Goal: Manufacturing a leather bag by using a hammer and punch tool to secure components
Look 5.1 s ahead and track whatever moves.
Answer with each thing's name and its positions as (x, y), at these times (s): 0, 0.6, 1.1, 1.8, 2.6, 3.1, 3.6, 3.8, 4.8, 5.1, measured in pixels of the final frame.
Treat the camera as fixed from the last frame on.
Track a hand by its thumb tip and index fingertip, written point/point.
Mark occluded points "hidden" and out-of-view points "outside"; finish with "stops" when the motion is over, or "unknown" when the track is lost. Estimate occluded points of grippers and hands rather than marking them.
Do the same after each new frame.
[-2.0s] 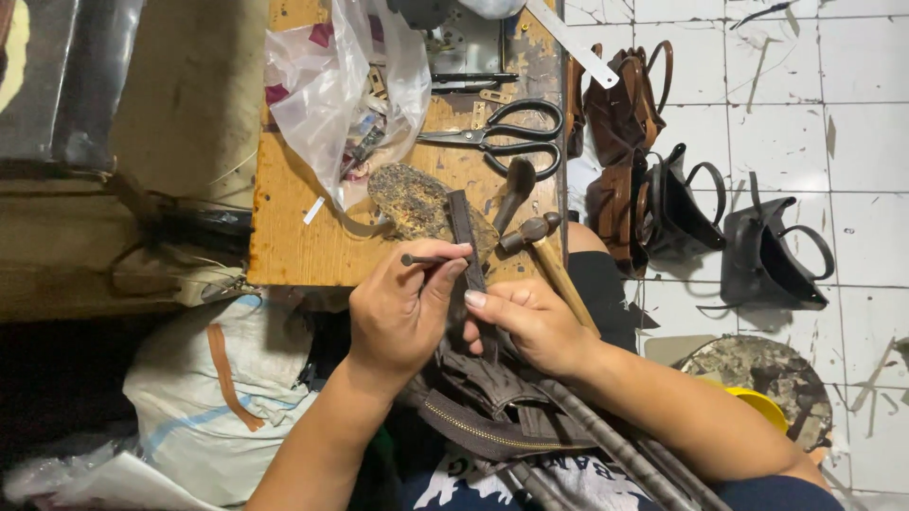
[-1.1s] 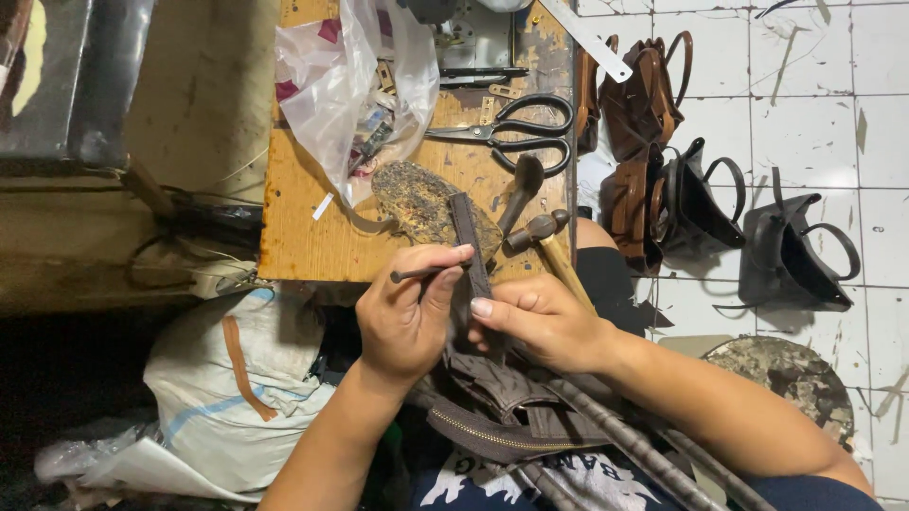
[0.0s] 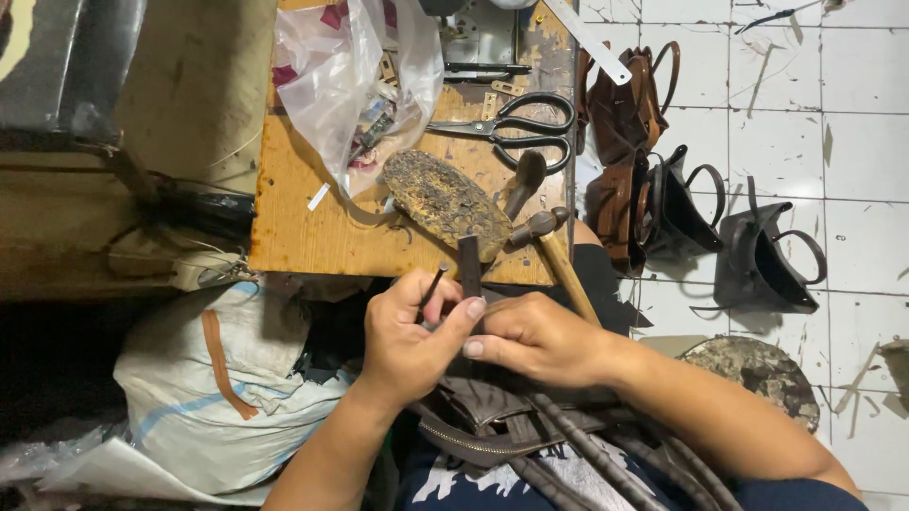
dark brown zippered leather bag: (500, 409) (512, 349) (505, 348) (504, 385) (527, 424) (511, 399) (484, 375) (472, 372) (461, 372) (451, 365)
thin metal hole punch: (430, 291) (413, 303) (423, 327) (440, 327) (432, 292) (432, 230) (416, 203) (332, 191) (338, 228) (340, 239)
wooden-handled ball-peen hammer: (555, 255) (566, 245) (565, 121) (549, 132) stops
left hand: (475, 302)/(435, 324) (461, 312)/(423, 333) (471, 335)/(431, 356) (488, 340)/(443, 360) (498, 325)/(445, 339) (485, 251)/(445, 273) (460, 213)/(429, 240) (402, 189)/(362, 209) (377, 203)/(402, 203) (361, 242)/(378, 233)
right hand: (472, 342)/(505, 354) (572, 275)/(584, 255) (566, 152)/(578, 137) (521, 337)/(509, 330) (544, 426)/(605, 431) (530, 381)/(554, 403) (488, 330)/(524, 371) (488, 327)/(499, 366) (468, 325)/(484, 362) (466, 323)/(497, 360)

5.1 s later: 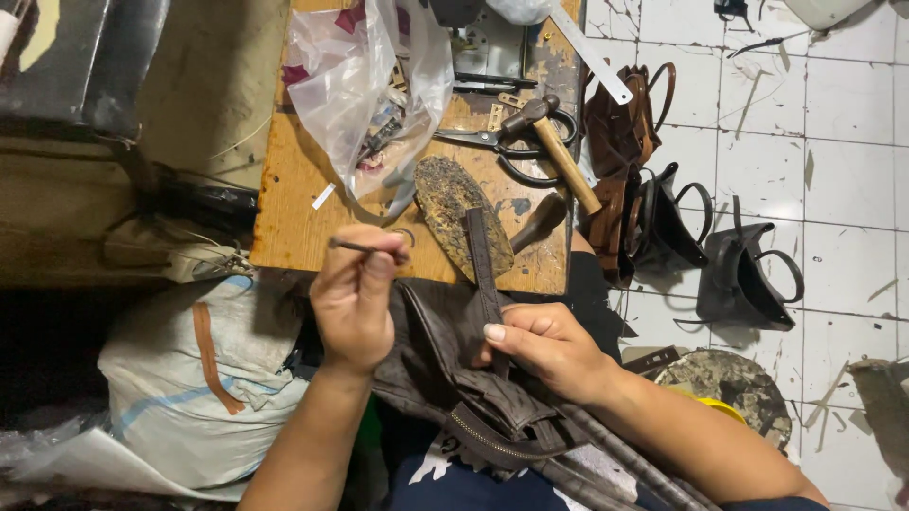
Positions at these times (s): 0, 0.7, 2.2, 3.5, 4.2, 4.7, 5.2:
dark brown zippered leather bag: (462, 372) (493, 386) (518, 370) (518, 375) (518, 404) (513, 400) (514, 384)
thin metal hole punch: (362, 247) (447, 276) (450, 281) (457, 291) hidden hidden (457, 261)
wooden-handled ball-peen hammer: (554, 146) (554, 146) (553, 142) (661, 235) (603, 353) (605, 338) (577, 319)
left hand: (383, 250)/(398, 242) (474, 276)/(474, 268) (474, 280)/(480, 277) (471, 292)/(473, 272) (468, 305)/(493, 284) (479, 302)/(488, 284) (466, 274)/(472, 269)
right hand: (478, 332)/(506, 369) (478, 333)/(518, 368) (559, 182)/(572, 166) (661, 292)/(703, 244) (634, 373)/(663, 333) (636, 372)/(650, 325) (608, 362)/(619, 316)

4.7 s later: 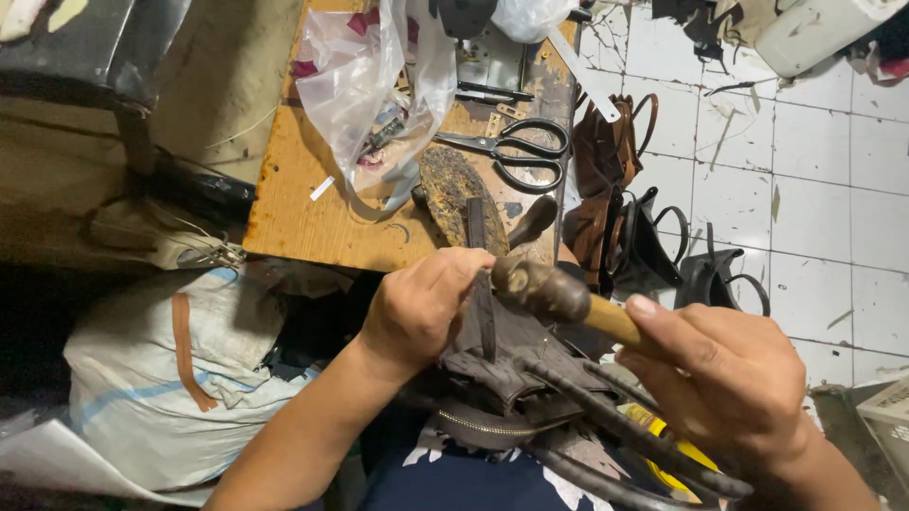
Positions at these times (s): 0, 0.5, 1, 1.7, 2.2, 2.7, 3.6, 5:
dark brown zippered leather bag: (508, 369) (509, 356) (498, 351) (504, 332) (499, 305) (499, 318) (483, 296) (492, 314)
wooden-handled ball-peen hammer: (596, 312) (565, 284) (512, 287) (625, 268) (609, 295) (576, 309) (586, 272) (539, 281)
left hand: (481, 276)/(489, 260) (469, 250)/(473, 248) (462, 244)/(467, 246) (468, 258)/(469, 240) (473, 259)/(488, 246) (474, 259)/(489, 252) (466, 246)/(469, 236) (467, 245)/(478, 232)
right hand: (623, 345)/(639, 297) (596, 343)/(608, 296) (571, 325)/(561, 307) (644, 322)/(669, 288) (637, 323)/(661, 293) (614, 337)/(633, 298) (607, 335)/(637, 298) (574, 330)/(588, 294)

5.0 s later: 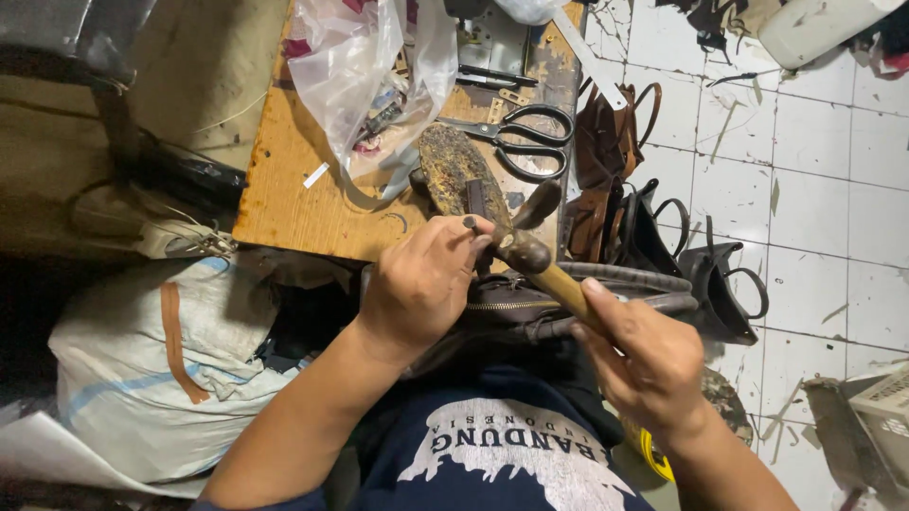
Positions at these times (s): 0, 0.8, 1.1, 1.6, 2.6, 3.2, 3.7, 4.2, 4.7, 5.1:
dark brown zippered leather bag: (497, 312) (498, 298) (502, 302) (502, 312) (506, 298) (507, 303) (517, 301) (507, 313) (497, 307) (494, 302)
thin metal hole punch: (474, 229) (467, 236) (491, 249) (479, 240) (455, 221) (458, 241) (482, 256) (481, 249) (438, 229) (435, 237)
wooden-handled ball-peen hammer: (554, 280) (555, 276) (669, 297) (597, 292) (600, 268) (598, 271) (600, 277) (616, 287) (553, 277) (553, 277)
right hand: (581, 328)/(599, 291) (578, 325)/(595, 279) (654, 346)/(697, 315) (620, 325)/(649, 289) (609, 320)/(639, 280) (609, 321)/(636, 281) (618, 330)/(648, 286) (624, 329)/(655, 290) (571, 325)/(588, 282) (568, 322)/(589, 280)

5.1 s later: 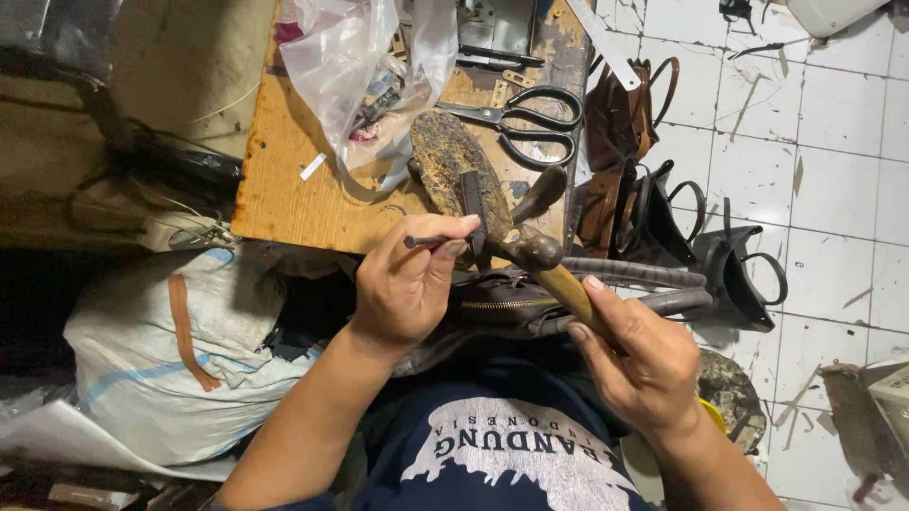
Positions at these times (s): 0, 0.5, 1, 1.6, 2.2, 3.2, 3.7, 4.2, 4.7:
dark brown zippered leather bag: (491, 309) (490, 309) (495, 319) (501, 332) (494, 321) (486, 319) (503, 317) (520, 316) (500, 295)
thin metal hole punch: (429, 241) (436, 245) (485, 253) (482, 252) (440, 227) (433, 238) (430, 231) stops
wooden-handled ball-peen hammer: (557, 278) (555, 277) (644, 324) (611, 301) (548, 281) (540, 282) (791, 365) (691, 172) (552, 108)
left hand: (453, 242)/(464, 228) (460, 242)/(463, 226) (469, 248)/(484, 233) (470, 253)/(483, 235) (458, 238)/(465, 224) (453, 244)/(461, 231) (455, 239)/(464, 224) (461, 230)/(471, 228) (458, 227)/(467, 221)
right hand: (573, 326)/(594, 284) (574, 326)/(595, 283) (632, 342)/(681, 309) (626, 340)/(661, 302) (575, 328)/(588, 288) (571, 324)/(583, 290) (775, 414)/(754, 374) (699, 210)/(700, 200) (568, 134)/(576, 122)

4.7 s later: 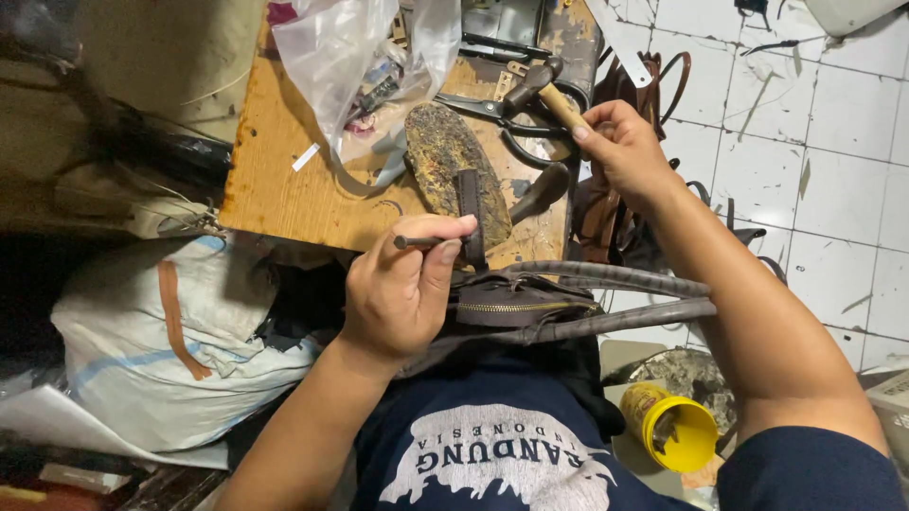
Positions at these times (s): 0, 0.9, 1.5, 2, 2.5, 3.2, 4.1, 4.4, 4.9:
dark brown zippered leather bag: (494, 312) (483, 413) (476, 404) (448, 355) (432, 351) (449, 341) (412, 349) (429, 406) (483, 447)
thin metal hole punch: (420, 243) (429, 365) (433, 301) (360, 221) (397, 193) (400, 186) (246, 188) (280, 278) (314, 312)
left hand: (453, 238)/(463, 231) (472, 361)/(482, 342) (467, 292)/(473, 283) (389, 210)/(408, 205) (416, 202)/(430, 201) (422, 190)/(437, 187) (275, 208)/(295, 203) (288, 295)/(305, 294) (337, 338)/(350, 336)
right hand: (574, 134)/(582, 121) (510, 380)/(492, 381) (494, 325)/(525, 363) (474, 277)/(499, 330) (467, 269)/(476, 319) (478, 250)/(483, 298) (458, 316)/(463, 350) (488, 409)/(495, 440) (634, 424)/(607, 452)

